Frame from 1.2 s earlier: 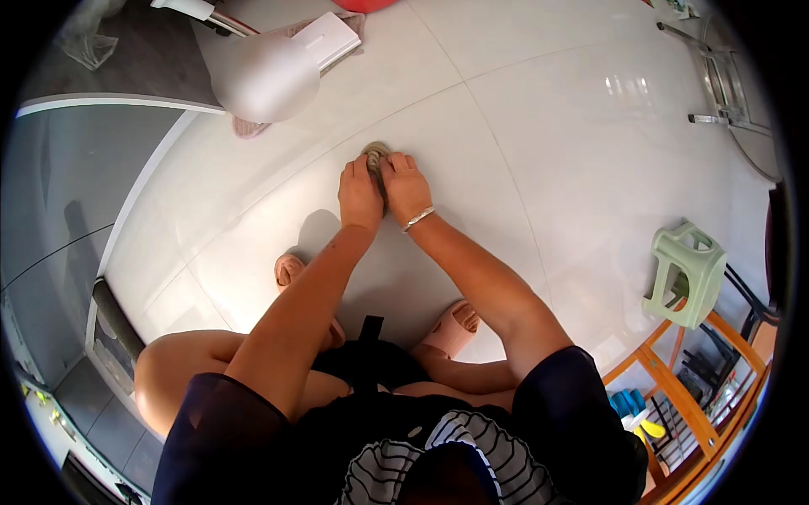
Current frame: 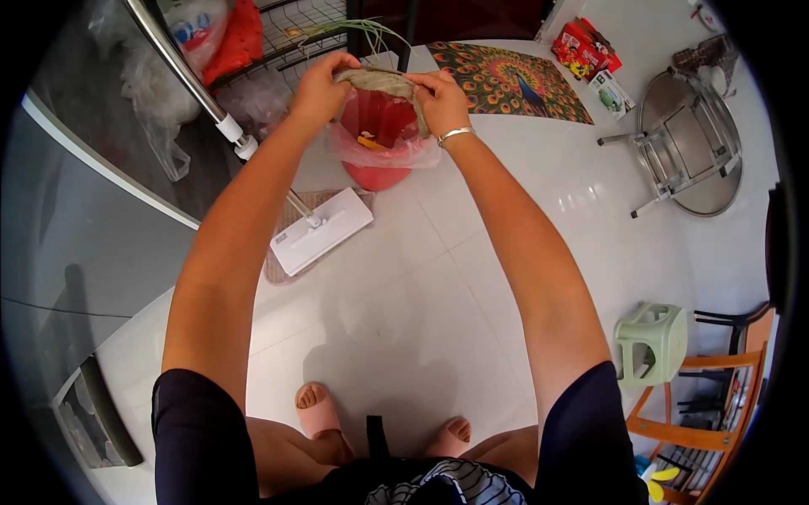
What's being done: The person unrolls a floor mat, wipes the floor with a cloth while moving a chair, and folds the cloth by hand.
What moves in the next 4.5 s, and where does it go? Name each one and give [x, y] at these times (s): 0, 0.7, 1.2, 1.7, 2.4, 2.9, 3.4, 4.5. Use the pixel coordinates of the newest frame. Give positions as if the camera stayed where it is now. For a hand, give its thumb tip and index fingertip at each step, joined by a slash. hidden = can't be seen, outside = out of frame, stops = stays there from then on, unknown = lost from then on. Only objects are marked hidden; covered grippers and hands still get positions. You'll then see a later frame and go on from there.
olive-brown cleaning cloth: [378, 82] [400, 154] [415, 207] [383, 315] [369, 286] [362, 272] [354, 273] [374, 93]

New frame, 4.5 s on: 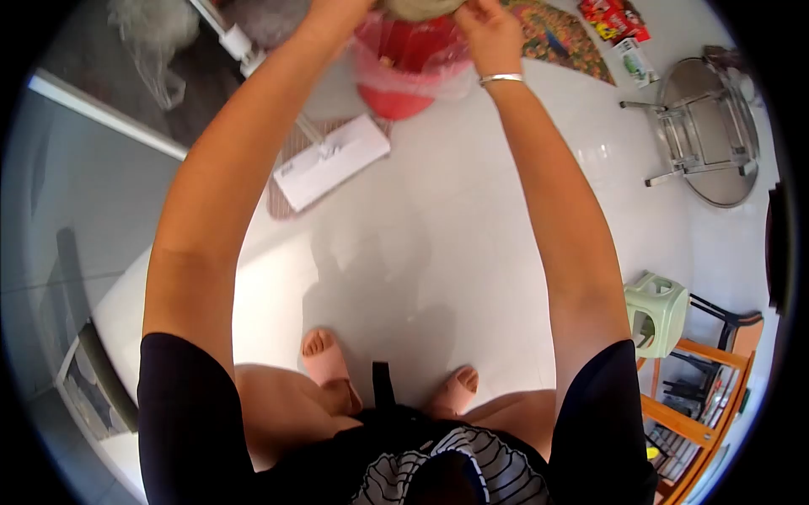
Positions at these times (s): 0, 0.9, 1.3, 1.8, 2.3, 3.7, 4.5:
olive-brown cleaning cloth: [418, 8] [433, 48] [384, 205] [351, 211] [390, 166] outside hidden
left hand: outside [362, 32]/[353, 25] [351, 211]/[344, 207] [331, 247]/[327, 241] [323, 259]/[332, 241] outside unknown
right hand: [453, 10]/outside [482, 51]/[476, 39] [405, 187]/[407, 186] [346, 222]/[342, 204] [390, 148]/[396, 138] [690, 454]/[669, 483] unknown

